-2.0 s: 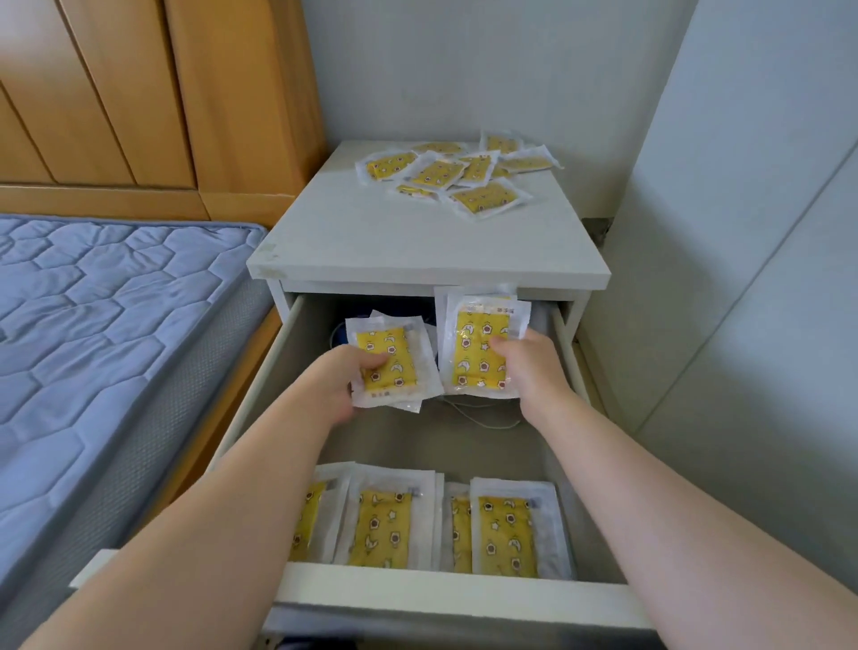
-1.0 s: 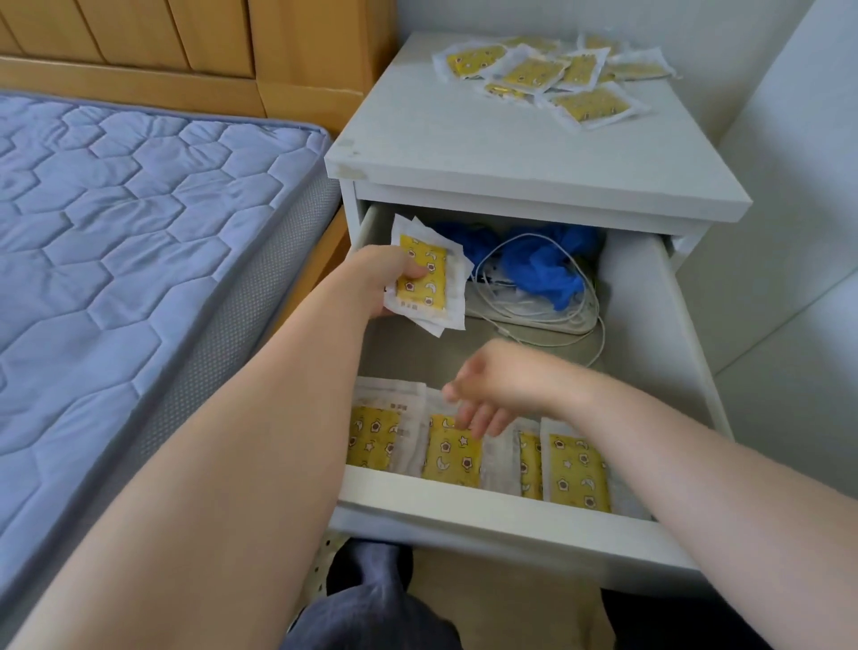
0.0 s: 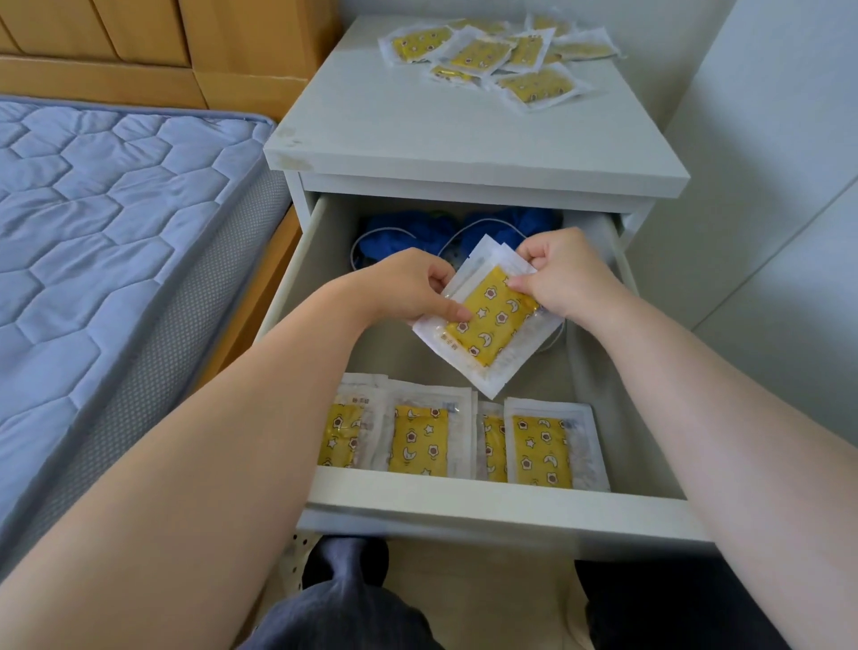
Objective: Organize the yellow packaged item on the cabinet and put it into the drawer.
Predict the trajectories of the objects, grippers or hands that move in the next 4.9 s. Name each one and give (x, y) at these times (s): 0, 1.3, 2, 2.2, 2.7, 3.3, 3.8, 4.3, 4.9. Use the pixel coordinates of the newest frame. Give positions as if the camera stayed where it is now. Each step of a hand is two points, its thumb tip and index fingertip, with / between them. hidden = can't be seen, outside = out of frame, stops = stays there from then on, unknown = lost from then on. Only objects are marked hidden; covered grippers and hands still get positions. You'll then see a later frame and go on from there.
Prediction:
stack of yellow packets: (491, 316) (557, 455) (557, 455) (557, 455) hidden hidden hidden hidden hidden
yellow packet in white wrapper: (535, 87) (535, 87) (535, 87) (535, 87) (535, 87) (514, 118) (507, 111) (489, 110) (481, 116)
yellow packet in white wrapper: (479, 55) (479, 55) (479, 55) (479, 55) (479, 55) (479, 55) (479, 55) (563, 103) (553, 112)
left hand: (473, 316)/(466, 302) (478, 384)/(478, 351) (463, 201)/(481, 184) (468, 161)/(470, 126) (479, 125)/(459, 99) (495, 123)/(492, 95) (494, 124)/(492, 91) (489, 122)/(481, 87) (480, 122)/(468, 88)
right hand: (504, 278)/(504, 280) (493, 364)/(511, 372) (555, 199)/(542, 206) (580, 144)/(565, 139) (541, 108)/(569, 66) (540, 69)/(539, 59) (523, 60)/(517, 77) (561, 97)/(570, 100) (529, 108)/(565, 83)

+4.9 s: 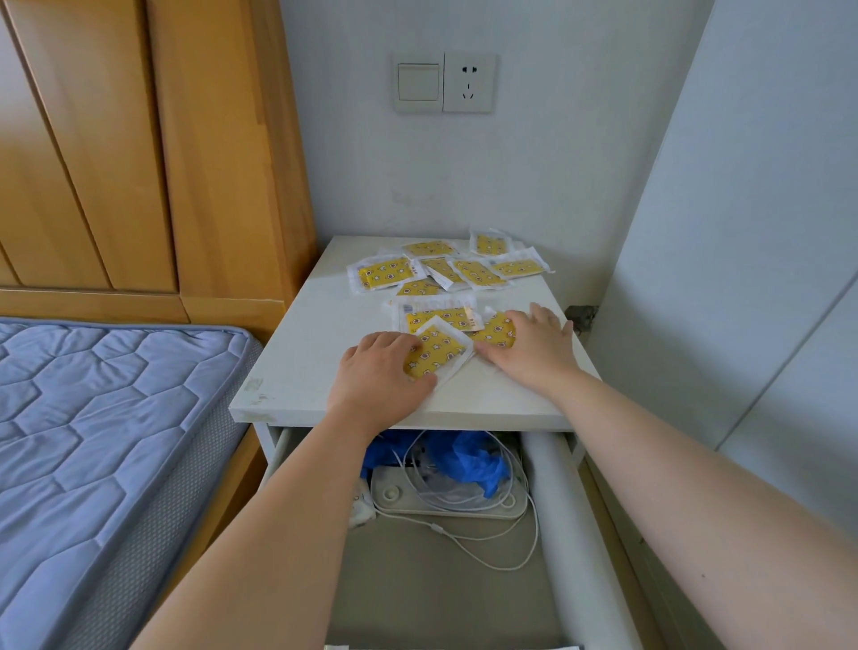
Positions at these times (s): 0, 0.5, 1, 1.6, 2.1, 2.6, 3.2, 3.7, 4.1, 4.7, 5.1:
yellow packet in white wrapper: (433, 350) (432, 349) (440, 338) (387, 325) (387, 326) (387, 325) (387, 324) (388, 323) (390, 322) (407, 323) (409, 338)
yellow packet in white wrapper: (497, 331) (543, 312) (434, 365) (411, 346) (413, 346) (414, 345) (414, 346) (414, 345) (417, 347) (418, 357) (424, 376)
yellow packet in white wrapper: (437, 318) (437, 318) (437, 318) (478, 313) (473, 327) (496, 378) (502, 381) (502, 307) (489, 323) (531, 336) (534, 390)
yellow packet in white wrapper: (476, 272) (476, 272) (476, 272) (476, 272) (478, 285) (477, 313) (477, 313) (483, 322) (488, 329) (496, 339) hidden
left hand: (431, 365)/(420, 330) (434, 367)/(421, 318) (447, 367)/(429, 321) (420, 344)/(387, 322) (409, 345)/(389, 320) (410, 345)/(389, 322) (410, 345)/(389, 322) (409, 345)/(389, 322) (410, 345)/(390, 319) (425, 363)/(383, 299) (427, 380)/(392, 350)
right hand: (475, 340)/(504, 311) (562, 310)/(564, 308) (483, 308)/(474, 321) (492, 295)/(493, 295) (480, 315)/(475, 304) (512, 378)/(464, 333) (492, 401)/(500, 377) (477, 296)/(489, 300) (461, 294)/(491, 298) (511, 328)/(517, 318) (515, 366)/(523, 361)

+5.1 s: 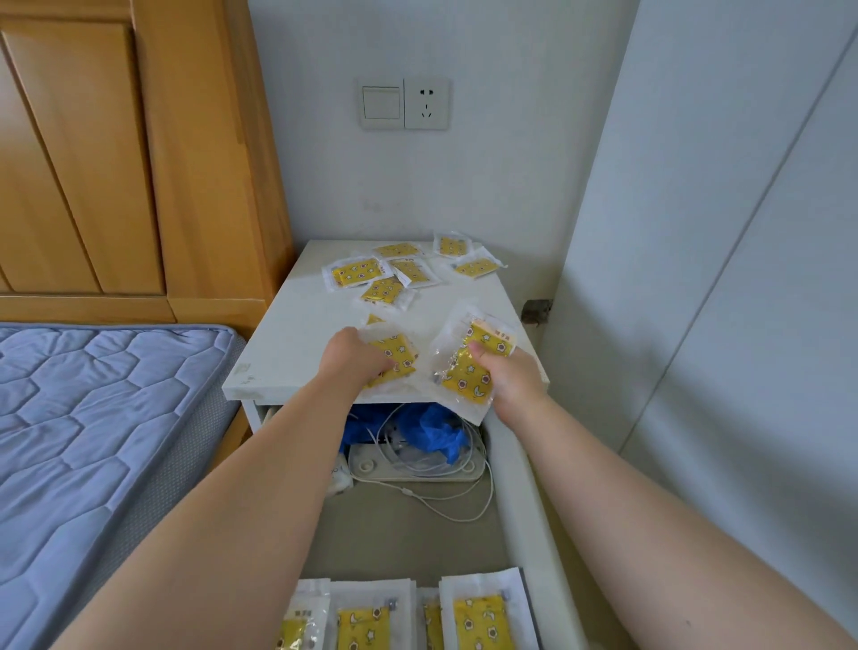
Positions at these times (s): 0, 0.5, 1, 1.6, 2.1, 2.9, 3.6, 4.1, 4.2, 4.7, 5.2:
yellow packet in white wrapper: (390, 358) (431, 462) (422, 494) (357, 477) (352, 485) (394, 517) (422, 545) (476, 570) (486, 598) (504, 639) (504, 639)
yellow packet in white wrapper: (476, 362) (504, 485) (480, 498) (476, 524) (372, 634) (407, 647) stops
left hand: (390, 359)/(362, 336) (414, 461)/(421, 456) (421, 482)/(428, 483) (356, 454)/(343, 444) (350, 460)/(338, 449) (398, 495)/(392, 473) (425, 533)/(429, 508) (429, 583)/(433, 549) (424, 582)/(428, 545) (399, 625)/(426, 545) outside/(411, 569)
right hand: (463, 344)/(469, 340) (486, 461)/(485, 450) (457, 473)/(462, 465) (473, 507)/(469, 498) (366, 621)/(389, 602) (419, 488)/(431, 490) (432, 513)/(431, 473) (474, 534)/(470, 520) (482, 558)/(476, 542) (501, 617)/(498, 595) outside/(466, 587)

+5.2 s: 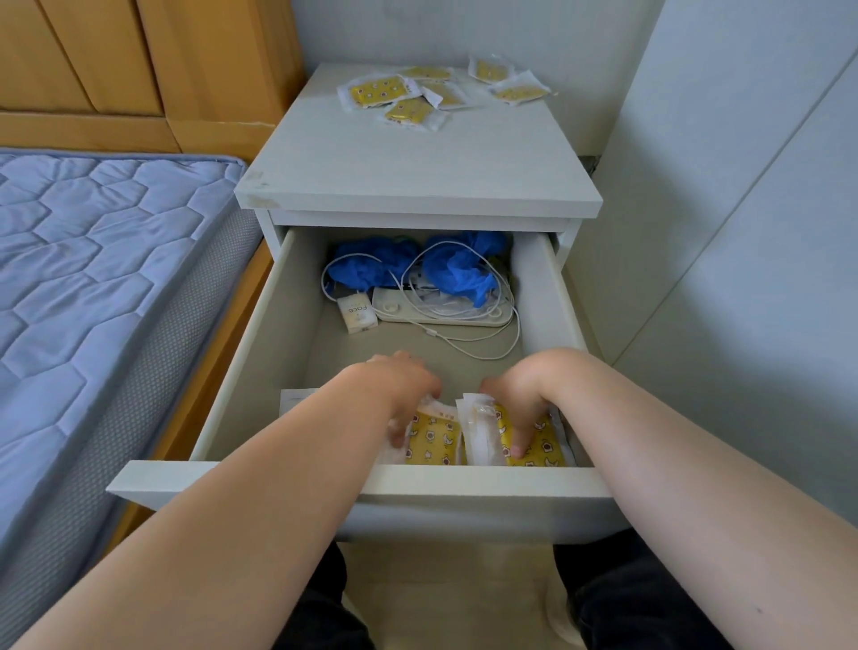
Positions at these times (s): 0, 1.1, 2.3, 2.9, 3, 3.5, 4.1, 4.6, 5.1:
yellow packet in white wrapper: (433, 440) (439, 441) (454, 436) (455, 429) (455, 429) (455, 429) (455, 429) hidden hidden
yellow packet in white wrapper: (378, 91) (378, 91) (378, 91) (378, 91) (378, 91) (378, 91) (378, 91) (378, 91) (361, 108)
left hand: (396, 444)/(436, 388) (429, 430)/(432, 389) (453, 447)/(459, 386) (451, 382)/(453, 351) (449, 364)/(455, 337) (488, 273)/(500, 218) (470, 115)/(455, 54) (435, 47)/(423, 18) (450, 86)/(429, 69)
right hand: (515, 457)/(490, 405) (463, 418)/(481, 395) (488, 455)/(488, 411) (475, 390)/(475, 361) (487, 367)/(485, 351) (579, 271)/(570, 236) (557, 113)/(558, 68) (501, 51)/(513, 34) (480, 80)/(484, 79)

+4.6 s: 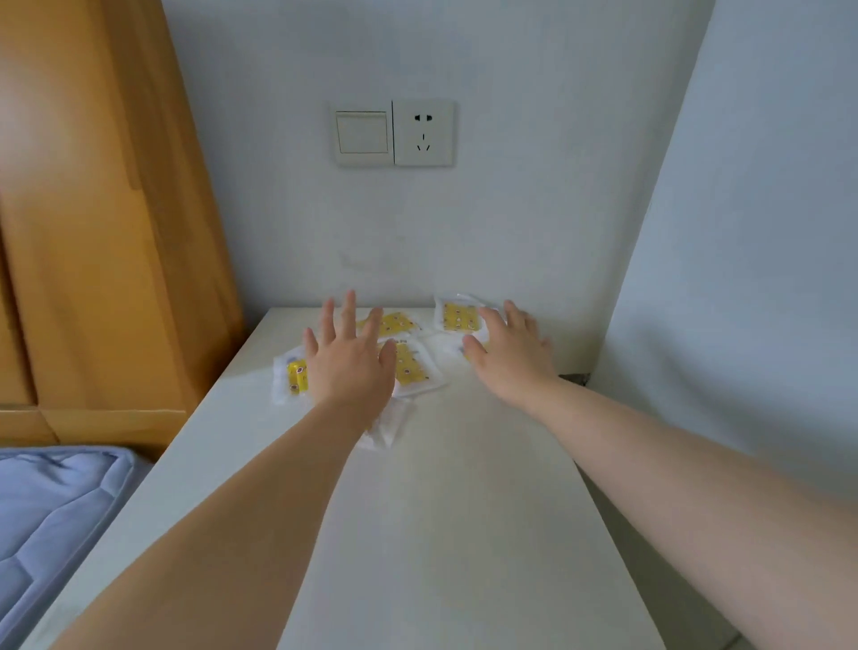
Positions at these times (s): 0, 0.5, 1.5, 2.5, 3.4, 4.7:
yellow packet in white wrapper: (502, 350) (507, 344) (497, 515) (510, 421) (513, 445) (527, 478)
yellow packet in white wrapper: (461, 316) (458, 313) (452, 481) (452, 481) hidden hidden
yellow packet in white wrapper: (303, 375) (306, 373) (266, 504) (278, 497) (283, 492) (295, 440)
yellow packet in white wrapper: (391, 323) (384, 322) (394, 399) stops
yellow packet in white wrapper: (377, 422) (377, 422) (354, 590) (350, 556) (347, 559) (335, 570)
yellow packet in white wrapper: (408, 365) (408, 369) (413, 486) (398, 482) stops
left hand: (388, 335)/(375, 300) (413, 350)/(389, 323) (386, 503)/(374, 443) (376, 552)/(357, 473) (372, 552)/(357, 477) (300, 442)/(288, 444)
right hand: (469, 333)/(482, 307) (447, 338)/(453, 327) (521, 469)/(513, 449) (508, 425)/(508, 399) (504, 443)/(548, 425) (524, 470)/(550, 458)

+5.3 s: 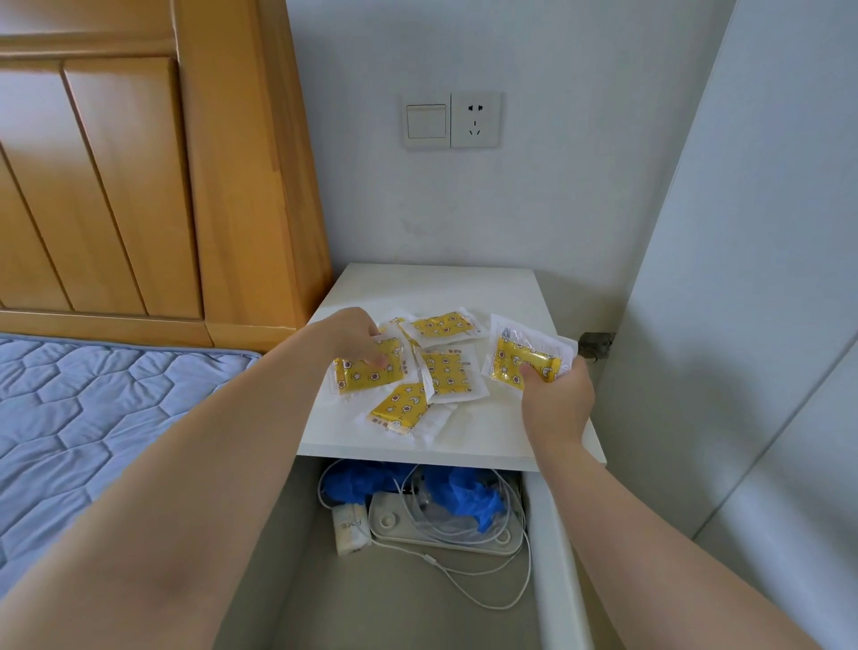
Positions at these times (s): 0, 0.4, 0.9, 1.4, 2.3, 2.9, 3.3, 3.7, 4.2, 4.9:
yellow packet in white wrapper: (526, 363) (532, 378) (541, 550) (427, 601) outside outside stops
yellow packet in white wrapper: (371, 365) (391, 357) (399, 499) (333, 623) (295, 545) (325, 603) (363, 614) outside outside outside
left hand: (387, 361)/(368, 353) (403, 346)/(379, 348) (398, 482)/(399, 484) (332, 595)/(318, 552) (280, 527)/(259, 491) (326, 587)/(315, 511) (329, 627)/(329, 606) (306, 635)/(324, 600) outside outside/(332, 644)
right hand: (529, 361)/(548, 352) (530, 371)/(545, 374) (547, 522)/(539, 512) (445, 585)/(442, 556) outside/(298, 628) (350, 545)/(345, 530) (364, 548)/(367, 560) outside outside outside

